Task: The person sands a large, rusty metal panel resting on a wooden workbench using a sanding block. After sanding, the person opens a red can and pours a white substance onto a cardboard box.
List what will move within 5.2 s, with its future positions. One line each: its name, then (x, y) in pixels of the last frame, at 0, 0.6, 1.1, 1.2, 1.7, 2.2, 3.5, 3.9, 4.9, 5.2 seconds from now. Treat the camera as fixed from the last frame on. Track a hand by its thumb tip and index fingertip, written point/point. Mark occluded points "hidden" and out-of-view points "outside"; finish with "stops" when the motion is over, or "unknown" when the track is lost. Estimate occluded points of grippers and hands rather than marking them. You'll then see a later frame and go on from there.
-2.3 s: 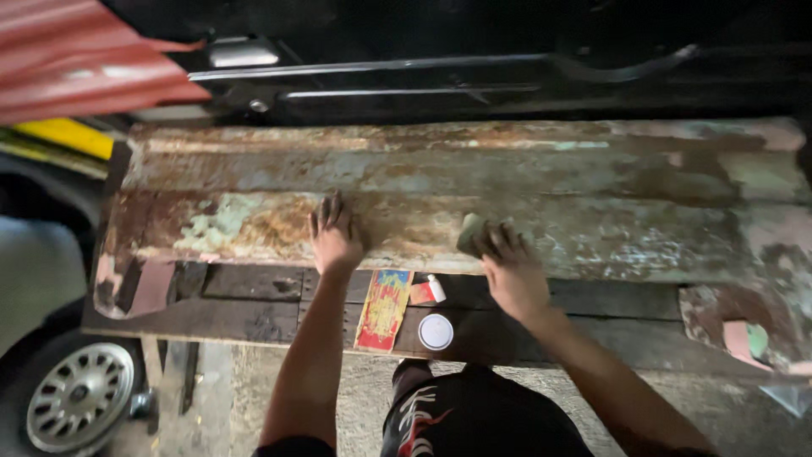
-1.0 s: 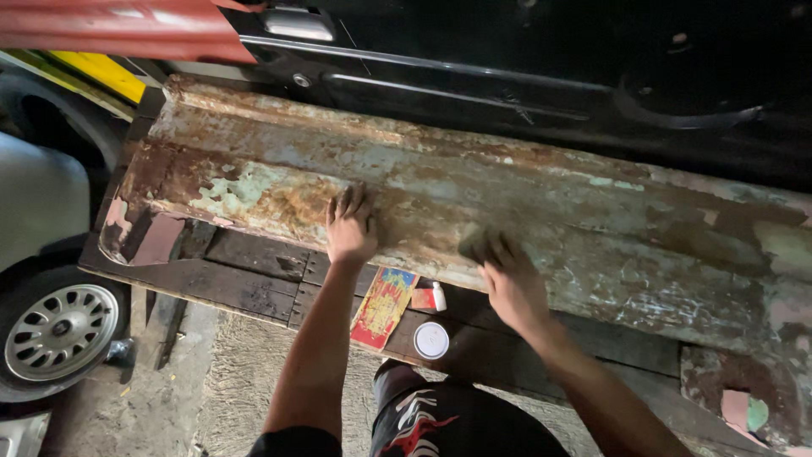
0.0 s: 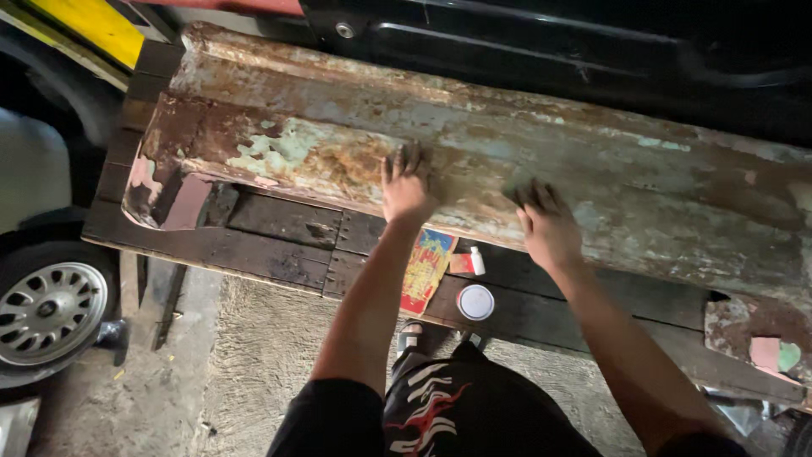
grey-green sanding pad: (520, 188) (508, 185) (455, 172) (459, 152) (497, 187) (536, 270) (540, 267) (533, 269) stops
left hand: (432, 175)/(425, 151) (436, 173)/(440, 144) (390, 181)/(386, 143) (391, 182)/(387, 144) (394, 181)/(388, 144) (393, 181)/(389, 148) (462, 309)/(456, 279) (460, 310)/(452, 278) (468, 306)/(460, 271) (470, 309)/(462, 272)
right hand: (521, 211)/(524, 190) (508, 213)/(509, 189) (454, 198)/(456, 175) (453, 172)/(454, 151) (493, 215)/(492, 199) (548, 280)/(547, 279) (546, 295)/(544, 284) (511, 306)/(517, 285) (463, 311)/(470, 272) (462, 315)/(471, 275)

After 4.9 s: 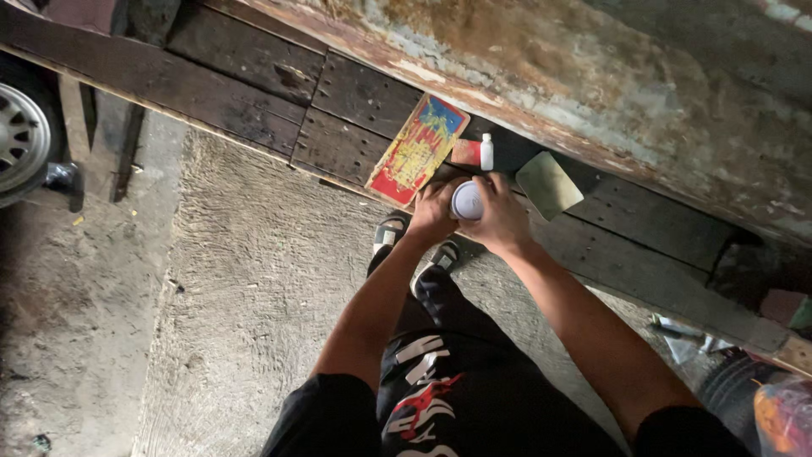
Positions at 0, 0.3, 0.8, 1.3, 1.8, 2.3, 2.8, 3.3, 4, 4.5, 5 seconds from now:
red can: (467, 203) (468, 205) (467, 208) (469, 210) (484, 230) (511, 240) (524, 218) (519, 219) (510, 216) (504, 219) (505, 208)
round grey can lid: (469, 201) (470, 202) (470, 206) (472, 208) (497, 225) (527, 226) (540, 212) (535, 213) (525, 210) stops
left hand: (466, 222)/(464, 179) (467, 226)/(466, 180) (469, 231)/(466, 181) (471, 233)/(469, 185) (481, 255)/(485, 196) (493, 248)/(509, 183) (529, 256)/(515, 167) (526, 265)/(512, 178) (525, 254)/(502, 167) (518, 249)/(500, 171) (516, 240)/(494, 162)
right hand: (461, 225)/(478, 179) (459, 229)/(477, 183) (464, 233)/(479, 182) (462, 233)/(480, 183) (493, 266)/(490, 187) (535, 286)/(511, 193) (525, 269)/(544, 171) (519, 265)/(530, 178) (512, 242)/(530, 168) (507, 239)/(529, 168) (503, 248)/(527, 176)

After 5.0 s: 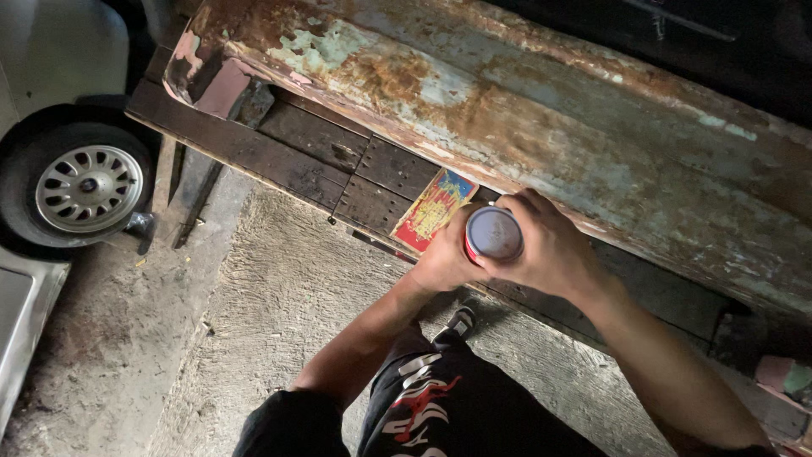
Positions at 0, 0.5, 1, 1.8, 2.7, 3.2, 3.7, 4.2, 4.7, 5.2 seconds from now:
red can: (488, 239) (486, 243) (482, 258) (487, 250) (452, 250) (455, 254) (458, 254) (458, 258) (460, 261) (468, 264)
round grey can lid: (494, 232) (490, 238) (496, 231) (525, 214) (499, 245) (490, 251) stops
red, blue and yellow cardboard piece: (434, 211) (434, 211) (434, 211) (434, 211) (434, 211) (434, 211) (434, 211) (431, 213) (436, 219) (425, 225)
left hand: (499, 266)/(483, 206) (497, 260)/(484, 208) (494, 284)/(481, 226) (495, 280)/(484, 217) (456, 269)/(448, 224) (459, 276)/(451, 231) (461, 276)/(453, 229) (400, 232)/(394, 219) (414, 236)/(412, 230) (410, 254)/(421, 241)
right hand: (481, 263)/(498, 211) (476, 264)/(491, 211) (497, 245)/(485, 215) (556, 211)/(518, 187) (507, 271)/(514, 236) (485, 277)/(510, 253) (487, 281)/(507, 258) (445, 272)/(475, 250) (446, 270)/(475, 252) (455, 276)/(479, 250)

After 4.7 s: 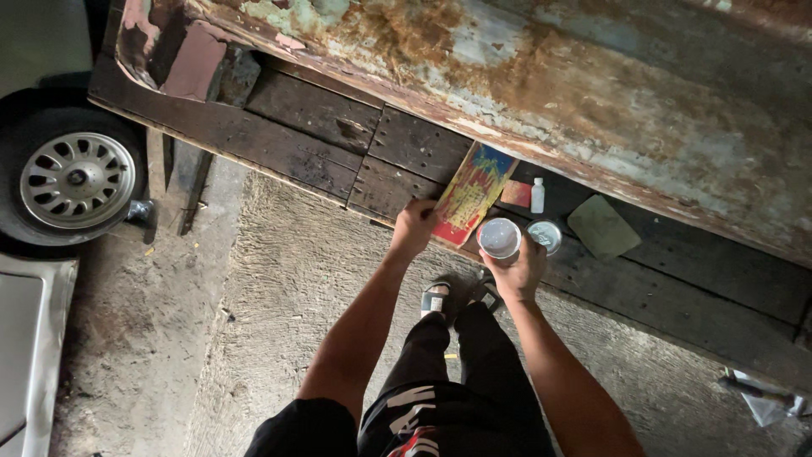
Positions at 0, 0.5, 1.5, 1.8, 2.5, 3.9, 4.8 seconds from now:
red can: (499, 241) (514, 248) (521, 234) (520, 235) (530, 234) (611, 200) (633, 207)
red, blue and yellow cardboard piece: (472, 194) (464, 205) (489, 218) (484, 217) (483, 216) (516, 204) (523, 206)
left hand: (440, 212)/(436, 204) (439, 236)/(450, 219) (466, 242)/(483, 208) (465, 239)/(482, 205) (472, 243)/(487, 199) (505, 247)/(513, 176) (520, 246)/(529, 169)
right hand: (481, 251)/(517, 230) (498, 261)/(529, 230) (513, 255)/(534, 213) (510, 256)/(527, 211) (526, 261)/(528, 210) (627, 236)/(606, 182) (647, 237)/(615, 187)

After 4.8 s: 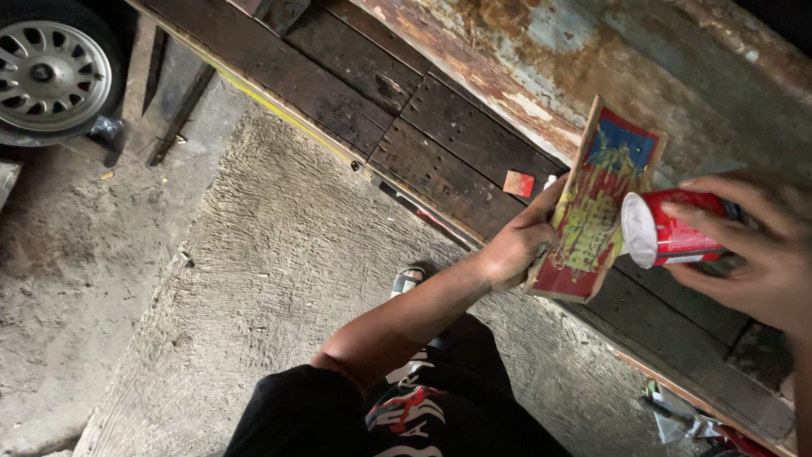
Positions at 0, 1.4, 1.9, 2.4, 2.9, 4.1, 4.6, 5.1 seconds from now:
red can: (679, 228) (667, 222) (666, 227) (718, 233) (705, 227) (706, 233) (701, 248) (677, 262)
red, blue and yellow cardboard piece: (595, 203) (609, 194) (602, 201) (610, 190) (615, 189) (619, 191) (633, 200) (601, 214)
left hand: (559, 244)/(580, 172) (566, 242)/(589, 166) (565, 242)/(588, 170) (559, 245)/(587, 166) (564, 247)/(595, 162) (574, 249)/(598, 163) (571, 256)/(602, 164) (553, 257)/(591, 183)
right hand: (678, 259)/(672, 207) (655, 266)/(655, 201) (653, 267)/(659, 201) (684, 273)/(728, 195) (685, 269)/(726, 199) (681, 277)/(715, 202) (669, 285)/(705, 210) (642, 297)/(682, 233)

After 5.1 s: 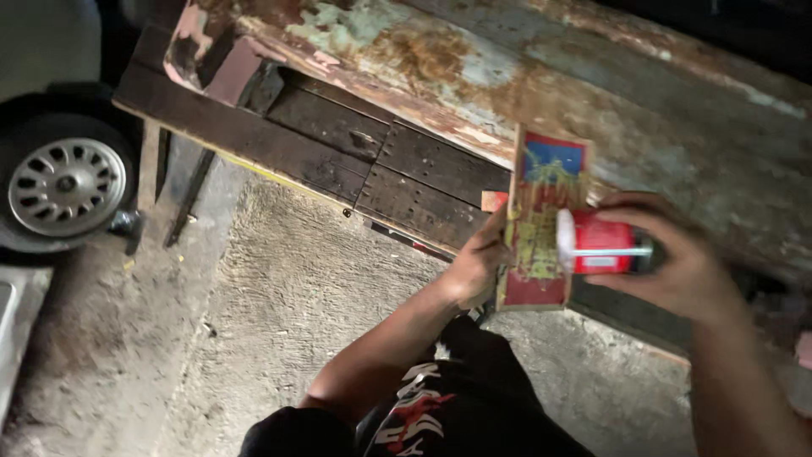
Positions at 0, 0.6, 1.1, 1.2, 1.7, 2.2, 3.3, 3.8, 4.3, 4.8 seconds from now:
red can: (606, 242) (653, 256) (716, 198) (712, 192) (694, 177) (677, 171) (677, 176) (675, 174) (676, 176) (691, 176)
red, blue and yellow cardboard piece: (544, 218) (584, 233) (641, 187) (637, 184) (627, 170) (618, 162) (617, 157) (610, 158) (604, 155) (599, 159)
left hand: (515, 264)/(530, 195) (549, 271)/(564, 207) (605, 242)/(614, 167) (599, 236)/(611, 160) (586, 224)/(595, 151) (585, 215)/(593, 147) (585, 209)/(586, 143) (583, 208)/(583, 140) (578, 204)/(576, 139) (571, 208)/(565, 142)
right hand: (592, 280)/(601, 217) (639, 295)/(653, 226) (702, 253)/(700, 175) (709, 241)/(705, 166) (691, 230)/(689, 145) (675, 223)/(665, 141) (677, 221)/(660, 144) (670, 219)/(661, 138) (664, 221)/(664, 141) (672, 222)/(676, 141)

